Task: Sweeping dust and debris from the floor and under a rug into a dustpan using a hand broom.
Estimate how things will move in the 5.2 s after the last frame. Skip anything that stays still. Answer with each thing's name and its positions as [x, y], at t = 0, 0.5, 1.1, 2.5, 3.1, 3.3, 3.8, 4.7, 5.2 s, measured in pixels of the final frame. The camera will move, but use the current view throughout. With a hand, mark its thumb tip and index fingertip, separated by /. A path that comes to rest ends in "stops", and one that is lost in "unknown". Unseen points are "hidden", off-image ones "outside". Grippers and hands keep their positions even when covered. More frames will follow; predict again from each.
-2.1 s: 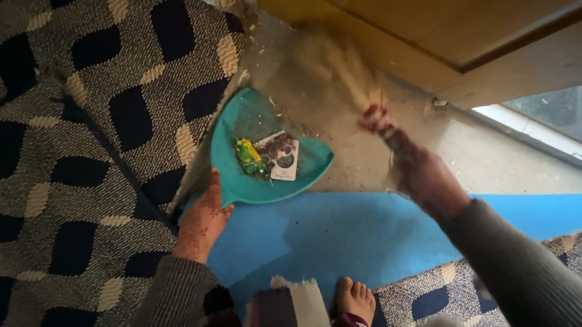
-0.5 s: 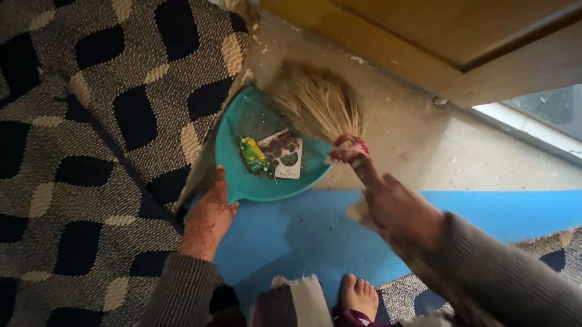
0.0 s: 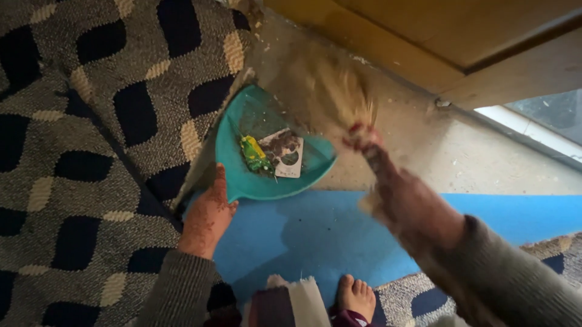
straw hand broom: [364, 141] [377, 167] [390, 164] [347, 210] [410, 165] [379, 151] [205, 166] [299, 82] [279, 52]
teal plastic dustpan: [269, 151] [269, 152] [264, 158] [252, 170] [320, 137] [325, 137] [325, 137] [342, 131] [357, 138]
left hand: [236, 205]/[219, 166] [234, 204]/[217, 164] [228, 210]/[213, 171] [228, 223]/[208, 183] [320, 202]/[293, 175] [325, 199]/[315, 177] [270, 209]/[263, 185] [282, 105]/[292, 79] [273, 76]/[259, 84]
right hand: [342, 290]/[350, 284] [344, 292]/[348, 285] [344, 290]/[348, 286] [343, 291]/[348, 284] [418, 230]/[429, 178] [392, 213]/[379, 191] [345, 192]/[356, 179] [370, 197]/[383, 166] [394, 202]/[403, 175]

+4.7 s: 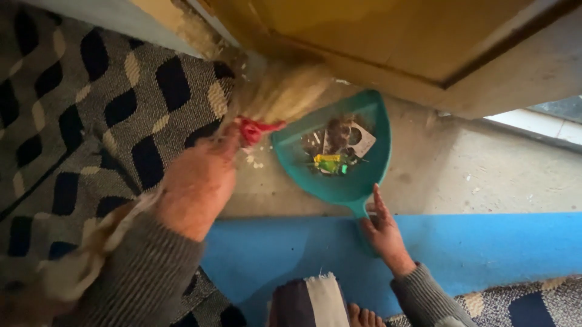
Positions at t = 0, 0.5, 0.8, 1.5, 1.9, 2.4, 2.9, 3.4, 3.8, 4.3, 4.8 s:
straw hand broom: [247, 130] [223, 108] [232, 99] [236, 100] [243, 87] [263, 100] [254, 103] [230, 198] [248, 224] [290, 185] [278, 118]
teal plastic dustpan: [338, 152] [353, 158] [355, 156] [354, 158] [355, 156] [355, 156] [352, 157] [355, 162] [360, 165] [360, 165] [360, 159]
left hand: [232, 153]/[242, 127] [219, 130]/[209, 138] [207, 137]/[205, 116] [225, 125]/[223, 127] [216, 129]/[225, 130] [243, 118]/[239, 124] [247, 117]/[245, 114] [224, 241]/[211, 204] [243, 273]/[231, 236] [294, 229]/[280, 194] [286, 146]/[273, 119]
right hand: [366, 220]/[379, 187] [391, 226]/[402, 195] [393, 227]/[403, 195] [396, 227]/[405, 196] [397, 224]/[405, 194] [395, 226]/[405, 193] [394, 221]/[403, 189] [397, 245]/[420, 216] outside [416, 283]/[431, 242] [407, 249]/[408, 213]

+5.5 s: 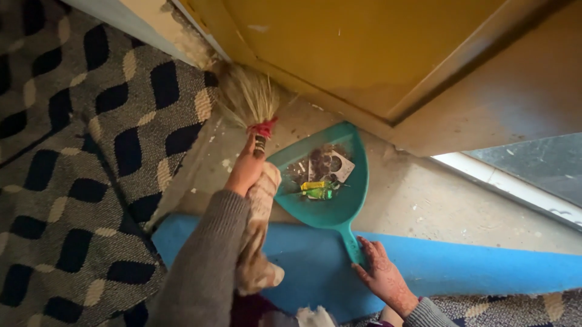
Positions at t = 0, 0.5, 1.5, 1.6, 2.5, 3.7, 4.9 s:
straw hand broom: [261, 130] [265, 129] [269, 163] [298, 182] [299, 217] [303, 236] [239, 195]
teal plastic dustpan: [325, 179] [325, 176] [343, 187] [353, 190] [369, 199] [381, 199] [390, 212]
left hand: [257, 155]/[253, 138] [259, 162]/[258, 150] [268, 188]/[255, 165] [289, 208]/[280, 179] [290, 254]/[287, 218] [295, 270]/[288, 241] [211, 220]/[223, 197]
right hand: [355, 265]/[360, 236] [357, 265]/[361, 237] [393, 273]/[392, 237] [403, 274]/[401, 238] [417, 270]/[413, 236] [454, 275]/[445, 240] [452, 300]/[449, 277]

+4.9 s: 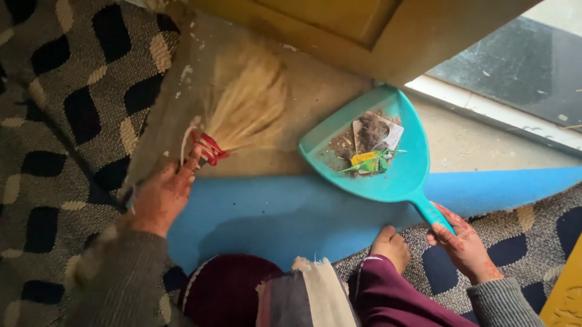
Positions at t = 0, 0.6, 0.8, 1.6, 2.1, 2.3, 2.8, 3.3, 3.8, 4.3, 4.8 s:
straw hand broom: [211, 148] [243, 132] [271, 137] [205, 143] [255, 123] [273, 155] [281, 143] [284, 149] [233, 164] [205, 203] [240, 234]
teal plastic dustpan: [371, 148] [386, 152] [388, 153] [347, 150] [330, 130] [335, 134] [336, 133] [336, 133] [330, 131] [372, 143] [488, 275]
left hand: [184, 179]/[193, 150] [225, 148]/[225, 130] [246, 157]/[267, 135] [202, 171]/[190, 151] [245, 142]/[240, 122] [250, 178]/[254, 152] [262, 160]/[259, 144] [267, 167]/[267, 147] [224, 193]/[219, 166] [192, 234]/[186, 206] [232, 269]/[235, 236]
right hand: [435, 225]/[431, 205] [458, 231]/[453, 212] [458, 231]/[452, 213] [420, 217]/[411, 199] [387, 194]/[386, 180] [386, 194]/[384, 182] [385, 193]/[384, 180] [386, 193]/[386, 179] [395, 210]/[393, 189] [424, 250]/[420, 237] outside

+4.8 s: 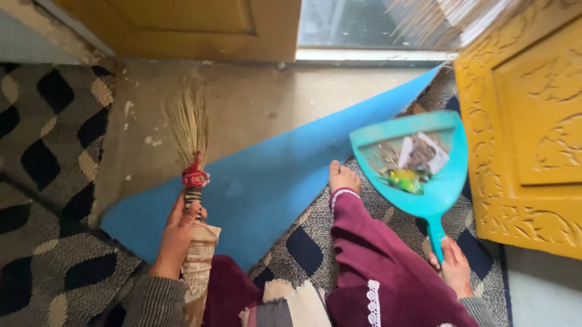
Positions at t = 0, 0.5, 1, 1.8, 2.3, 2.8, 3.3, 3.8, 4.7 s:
straw hand broom: [195, 177] [259, 171] [360, 113] [363, 112] [367, 116] [365, 117] [444, 163] [458, 204] [381, 130]
teal plastic dustpan: [412, 163] [415, 184] [417, 176] [417, 176] [417, 176] [417, 176] [417, 176] [417, 176] [441, 241]
patterned rug with blue backing: [277, 191] [277, 191] [277, 191] [250, 198] [229, 166] [250, 154] stops
left hand: [195, 203]/[193, 185] [243, 193]/[242, 179] [335, 156]/[330, 126] [298, 238]/[292, 218] [244, 153]/[225, 145] [289, 183]/[290, 172] [330, 233]/[326, 200] [382, 239]/[387, 228] [312, 187]/[307, 167]
right hand: [445, 238]/[429, 240] [448, 247]/[440, 245] [368, 173]/[363, 160] [341, 156]/[342, 148] [343, 160]/[342, 148] [340, 160]/[341, 149] [378, 185]/[386, 166] [409, 233]/[411, 213] [360, 220]/[356, 229]

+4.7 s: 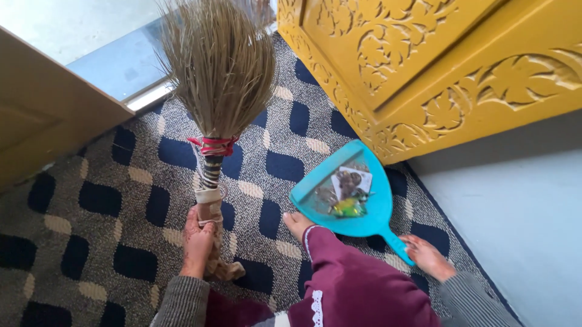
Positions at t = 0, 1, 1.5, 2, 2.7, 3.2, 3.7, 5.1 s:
straw hand broom: [216, 145] [160, 174] [40, 234] [56, 246] [20, 262] [93, 295] [79, 275] [190, 245]
teal plastic dustpan: [347, 193] [410, 252] [410, 252] [410, 252] [410, 252] hidden hidden hidden
carved yellow door leaf: [427, 64] [427, 64] [443, 65] [196, 94] [76, 34] [11, 12] outside [52, 64]
plain panelled yellow door leaf: [45, 114] [45, 114] [45, 114] [45, 114] [45, 114] [45, 114] outside outside
left hand: [215, 220]/[200, 204] [167, 248]/[160, 229] [107, 291]/[91, 276] [100, 320]/[85, 311] outside outside outside outside
right hand: [283, 214]/[289, 222] [286, 230]/[280, 216] [287, 230]/[286, 224] [195, 187]/[230, 97] outside [85, 115]/[76, 65] [108, 124]/[102, 66] [249, 254]/[221, 216]

